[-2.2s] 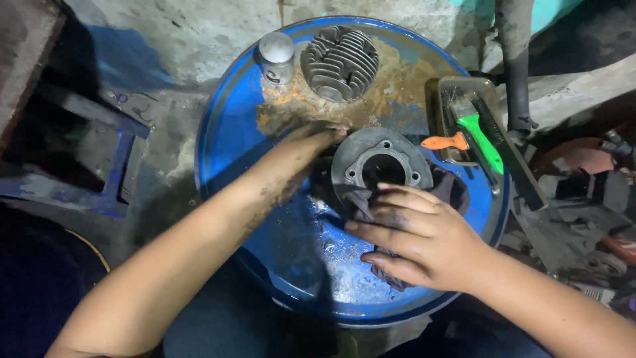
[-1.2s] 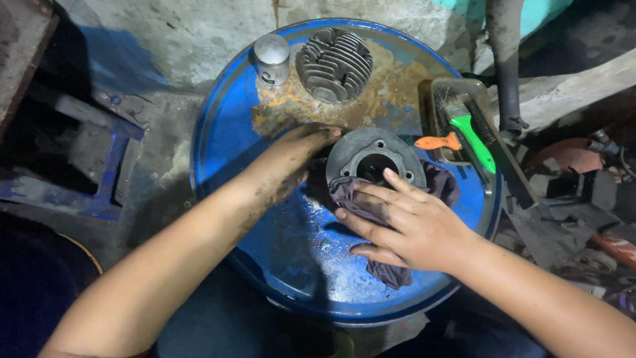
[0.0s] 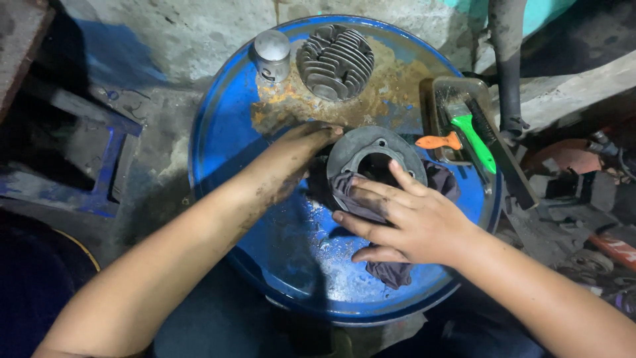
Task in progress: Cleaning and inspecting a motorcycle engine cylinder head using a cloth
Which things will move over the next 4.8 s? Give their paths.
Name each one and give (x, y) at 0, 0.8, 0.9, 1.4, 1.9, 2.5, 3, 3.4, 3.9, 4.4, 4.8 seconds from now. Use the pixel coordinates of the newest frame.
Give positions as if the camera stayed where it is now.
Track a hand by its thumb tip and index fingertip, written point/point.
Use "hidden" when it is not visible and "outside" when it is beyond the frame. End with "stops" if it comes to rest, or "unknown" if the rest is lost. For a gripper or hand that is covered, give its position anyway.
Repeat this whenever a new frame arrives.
dark purple cloth rag: (370, 207) (374, 207) (373, 208) (375, 206) (373, 207) (374, 207) (375, 206) (373, 213) (372, 216) stops
right hand: (354, 262)/(339, 217) (356, 269)/(351, 218) (356, 265)/(341, 217) (356, 266)/(351, 211) (351, 261)/(337, 216) (355, 264)/(347, 218) (358, 268)/(352, 217) (361, 273)/(361, 210) (359, 264)/(349, 204) (359, 270)/(366, 217) (373, 282)/(365, 217)

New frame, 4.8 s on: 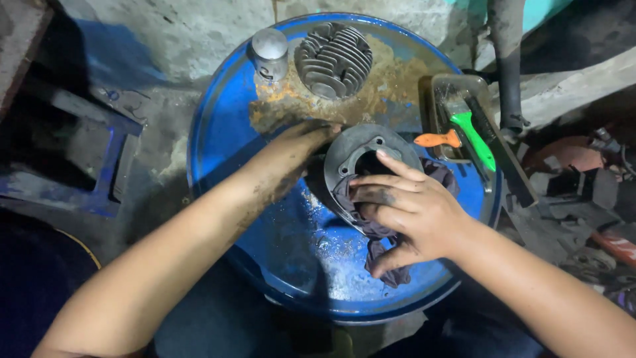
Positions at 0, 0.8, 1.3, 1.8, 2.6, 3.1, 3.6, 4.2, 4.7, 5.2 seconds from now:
dark purple cloth rag: (372, 221) (372, 220) (371, 220) (373, 224) (378, 223) (402, 223) (410, 221) (408, 221) (409, 232) (411, 222)
right hand: (372, 282)/(364, 217) (367, 278)/(350, 208) (363, 271)/(348, 208) (356, 260)/(362, 212) (358, 268)/(346, 210) (407, 253)/(403, 213) (420, 241)/(413, 215) (416, 255)/(422, 229) (426, 215)/(415, 197) (417, 261)/(409, 199)

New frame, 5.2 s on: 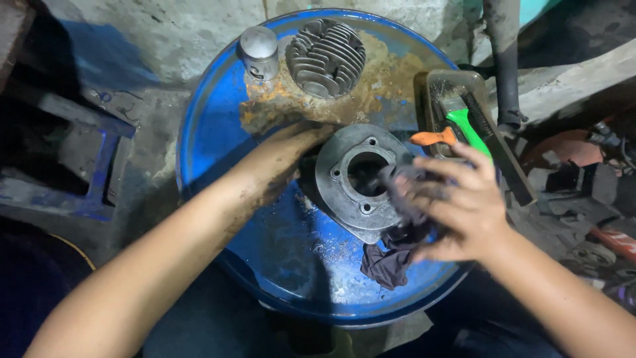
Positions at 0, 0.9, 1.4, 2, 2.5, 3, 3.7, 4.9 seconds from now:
dark purple cloth rag: (405, 224) (375, 212) (379, 216) (387, 264) (388, 263) (389, 265) (389, 256) (407, 235)
left hand: (333, 128)/(350, 125) (335, 129)/(349, 123) (336, 129)/(354, 118) (333, 132)/(347, 127) (331, 139)/(343, 127) (329, 144)/(347, 125) (328, 142)/(343, 130) (331, 139)/(346, 125)
right hand: (412, 264)/(403, 200) (345, 276)/(340, 196) (331, 217)/(355, 140) (326, 215)/(350, 134) (324, 221)/(344, 127) (336, 244)/(333, 168) (341, 231)/(351, 226) (390, 192)/(383, 135)

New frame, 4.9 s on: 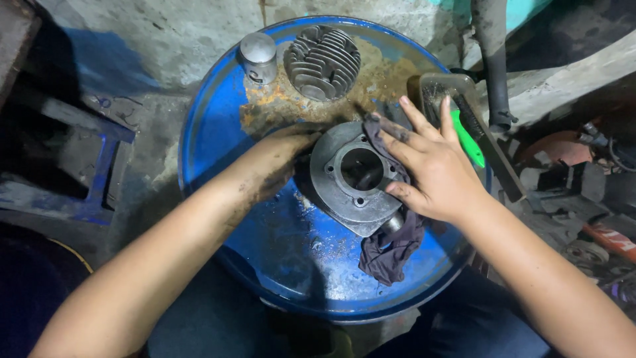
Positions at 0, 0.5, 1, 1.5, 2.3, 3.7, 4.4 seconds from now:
dark purple cloth rag: (402, 231) (407, 217) (404, 219) (401, 216) (397, 232) (406, 231) (429, 208)
left hand: (328, 138)/(343, 126) (325, 139)/(341, 127) (323, 137)/(339, 129) (325, 136)/(341, 126) (317, 135)/(341, 129) (304, 175)/(293, 158) (319, 189)/(307, 172)
right hand: (385, 189)/(378, 134) (415, 189)/(382, 153) (455, 216)/(409, 190) (442, 248)/(389, 205) (418, 264)/(375, 211) (407, 216)/(412, 208) (362, 238)/(369, 233)

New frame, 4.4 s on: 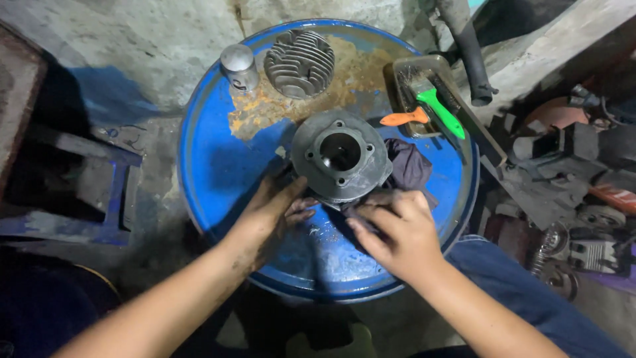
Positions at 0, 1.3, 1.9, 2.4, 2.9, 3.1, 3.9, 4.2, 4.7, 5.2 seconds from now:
dark purple cloth rag: (405, 179) (401, 182) (402, 183) (404, 181) (389, 210) (385, 216) stops
left hand: (305, 178)/(296, 166) (305, 181)/(304, 155) (309, 180)/(294, 163) (305, 182)/(292, 163) (306, 179)/(294, 165) (308, 175)/(291, 162) (305, 201)/(297, 160) (303, 178)/(287, 164) (306, 172)/(288, 163) (305, 172)/(290, 162)
right hand: (351, 218)/(357, 212) (342, 233)/(339, 218) (350, 218)/(348, 215) (357, 216)/(357, 214) (392, 183)/(389, 178) (389, 178)/(388, 168) (386, 184)/(387, 181) (385, 185)/(385, 178) (388, 182)/(389, 173) (383, 190)/(382, 183)

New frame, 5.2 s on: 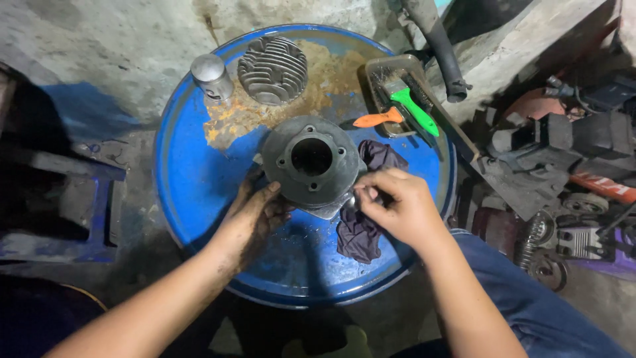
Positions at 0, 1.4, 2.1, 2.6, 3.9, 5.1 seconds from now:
right hand: (359, 193)/(357, 185) (368, 182)/(365, 174) (369, 179)/(366, 170) (359, 195)/(356, 188) (358, 189)/(360, 179) (369, 174)/(369, 169)

